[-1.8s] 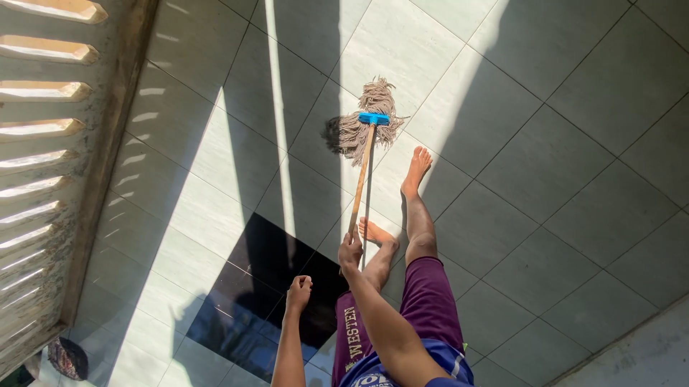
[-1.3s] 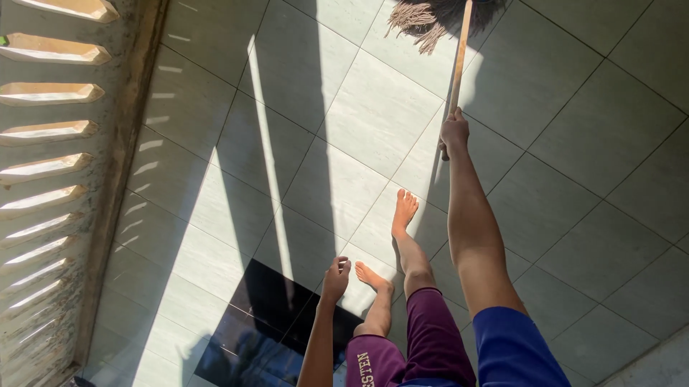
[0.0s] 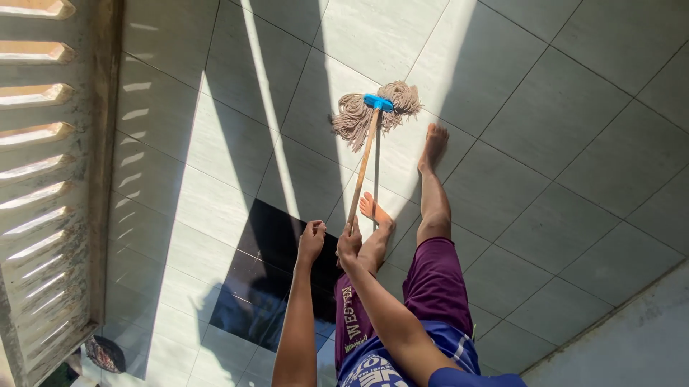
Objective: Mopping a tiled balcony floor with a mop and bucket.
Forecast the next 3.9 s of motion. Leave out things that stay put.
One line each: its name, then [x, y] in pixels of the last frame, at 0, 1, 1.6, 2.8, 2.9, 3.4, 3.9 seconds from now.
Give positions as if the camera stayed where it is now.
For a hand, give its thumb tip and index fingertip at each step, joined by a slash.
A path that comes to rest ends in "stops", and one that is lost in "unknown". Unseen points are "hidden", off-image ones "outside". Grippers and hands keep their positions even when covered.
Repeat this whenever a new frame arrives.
string mop with wooden handle and blue head: [369, 142] [546, 19] [458, 88] [442, 83] [485, 23] [568, 3] [428, 203]
left hand: [323, 225]/[323, 225] [378, 207]/[373, 203] [358, 248]/[354, 248] [371, 207]/[366, 207] [385, 192]/[379, 191] [469, 148]/[459, 146] [406, 257]/[402, 256]
right hand: [351, 225]/[359, 216] [520, 175]/[528, 159] [463, 177]/[470, 165] [406, 160]/[413, 155] [442, 110]/[450, 104] [554, 74]/[563, 61] [441, 289]/[444, 273]

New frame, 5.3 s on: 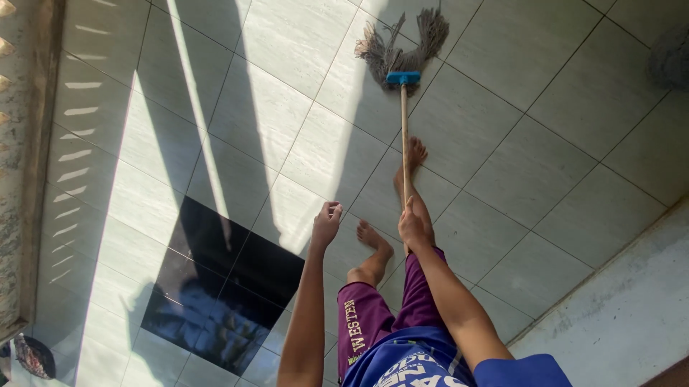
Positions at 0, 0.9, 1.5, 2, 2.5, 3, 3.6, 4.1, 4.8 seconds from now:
string mop with wooden handle and blue head: [405, 118] [386, 128] [504, 33] [382, 205] [416, 139] [589, 13] [620, 66] outside outside
left hand: [341, 206]/[338, 204] [325, 228]/[324, 227] [399, 188]/[394, 188] [385, 233]/[380, 232] [387, 240]/[383, 240] [473, 184]/[467, 183] [549, 126]/[536, 130] outside outside
right hand: [402, 211]/[413, 195] [364, 212]/[372, 204] [495, 102]/[504, 91] [394, 282]/[400, 266] [415, 215]/[420, 206] [574, 85]/[579, 74] [673, 158]/[662, 144] outside outside

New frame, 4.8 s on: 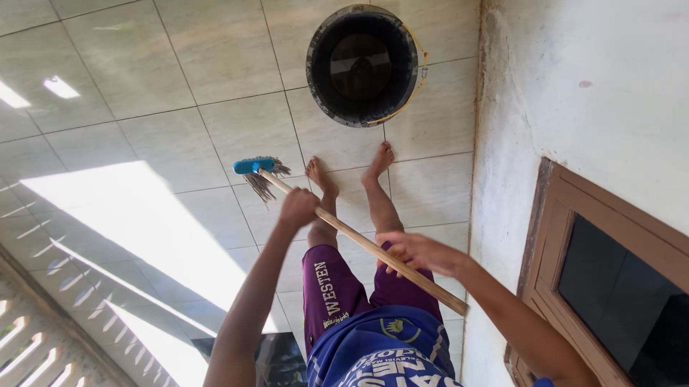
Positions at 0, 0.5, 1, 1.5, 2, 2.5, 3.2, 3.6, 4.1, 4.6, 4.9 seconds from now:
string mop with wooden handle and blue head: [314, 209] [345, 181] [382, 116] [360, 97] [339, 108] [335, 155] [351, 231] [367, 192] [362, 208] [360, 177] [357, 179]
left hand: [316, 207]/[315, 209] [391, 231]/[387, 226] [382, 235]/[376, 210] [379, 196]/[377, 173] [356, 134]/[352, 147] [314, 189]/[320, 203] [369, 275]/[370, 285] [388, 305]/[381, 285] [348, 243]/[348, 239] [353, 230]/[351, 228] [362, 222]/[356, 225]
right hand: [404, 231]/[380, 232] [446, 323]/[442, 294] [396, 173]/[394, 165] [368, 144]/[367, 130] [332, 125]/[349, 128] [309, 185]/[326, 185] [353, 257]/[355, 247] [382, 234]/[378, 237] [376, 299]/[377, 283] [363, 239]/[360, 233] [355, 251]/[357, 239]

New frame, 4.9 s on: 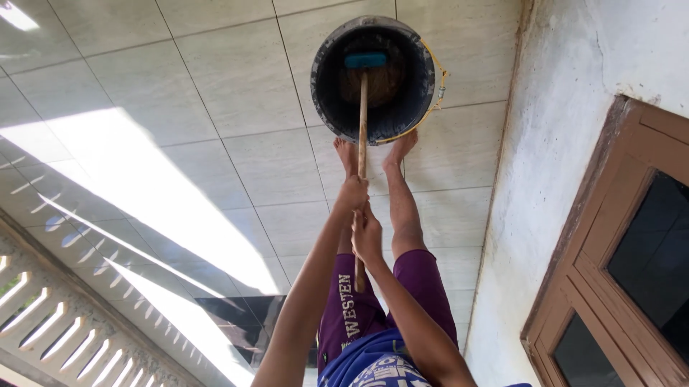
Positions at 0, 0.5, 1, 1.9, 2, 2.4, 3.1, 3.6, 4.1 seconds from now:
string mop with wooden handle and blue head: [363, 124] [380, 135] [363, 129] [356, 186] [349, 184] [340, 183] [340, 191] [337, 191] [338, 204]
left hand: [368, 178]/[362, 182] [387, 182]/[377, 176] [348, 194]/[340, 187] [367, 114]/[334, 127] [381, 117]/[342, 129] [364, 129]/[347, 133] [361, 138]/[354, 147] [365, 147]/[346, 134] [359, 149]/[342, 140]
right hand: [358, 211]/[361, 197] [381, 224]/[378, 209] [364, 201]/[358, 207] [344, 230]/[344, 218] [340, 232]/[349, 217] [329, 236]/[342, 213] [346, 119]/[396, 82] [368, 122]/[358, 104] [418, 158]/[409, 144]

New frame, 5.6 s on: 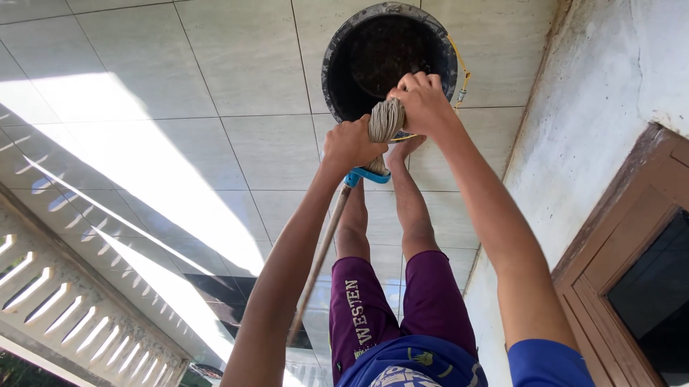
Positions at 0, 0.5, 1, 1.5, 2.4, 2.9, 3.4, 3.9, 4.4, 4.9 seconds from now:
string mop with wooden handle and blue head: [346, 193] [347, 205] [343, 188] [333, 204] [317, 211] [332, 208] [352, 202] [308, 182] [244, 177] [326, 253]
left hand: [380, 147]/[365, 125] [380, 157]/[379, 153] [376, 139]/[362, 111] [370, 162]/[377, 156] [346, 162]/[355, 146] [375, 148]/[371, 139] [382, 141]/[375, 136] [311, 76]/[261, 65] [238, 144]/[247, 154] [338, 249]/[340, 246]
right hand: [396, 123]/[390, 94] [371, 106]/[378, 86] [394, 121]/[393, 102] [367, 109]/[368, 94] [359, 132]/[371, 87] [373, 108]/[367, 94] [375, 130]/[376, 88] [302, 296]/[304, 271] [291, 277]/[296, 249] outside/[390, 376]

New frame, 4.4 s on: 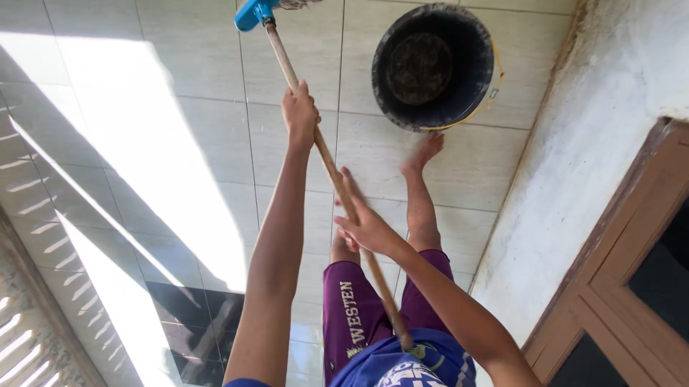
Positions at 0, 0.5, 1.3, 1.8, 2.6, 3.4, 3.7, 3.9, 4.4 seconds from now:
string mop with wooden handle and blue head: [305, 108] [357, 215] [391, 209] [417, 200] [462, 255] [499, 213] [474, 281] [472, 269] [455, 262]
left hand: [301, 80]/[304, 93] [365, 218]/[367, 215] [381, 250]/[388, 233] [403, 266]/[418, 249] [356, 274]/[351, 263] [419, 286]/[417, 274] [388, 301]/[386, 291] [366, 300]/[362, 291] [361, 292]/[358, 283]
right hand: [335, 215]/[341, 191] [405, 371]/[412, 358] [381, 288]/[388, 266] [425, 285]/[430, 274] [452, 346]/[458, 334] [478, 288]/[482, 279] [444, 382]/[451, 371] [443, 365]/[451, 355] [430, 332]/[435, 324]

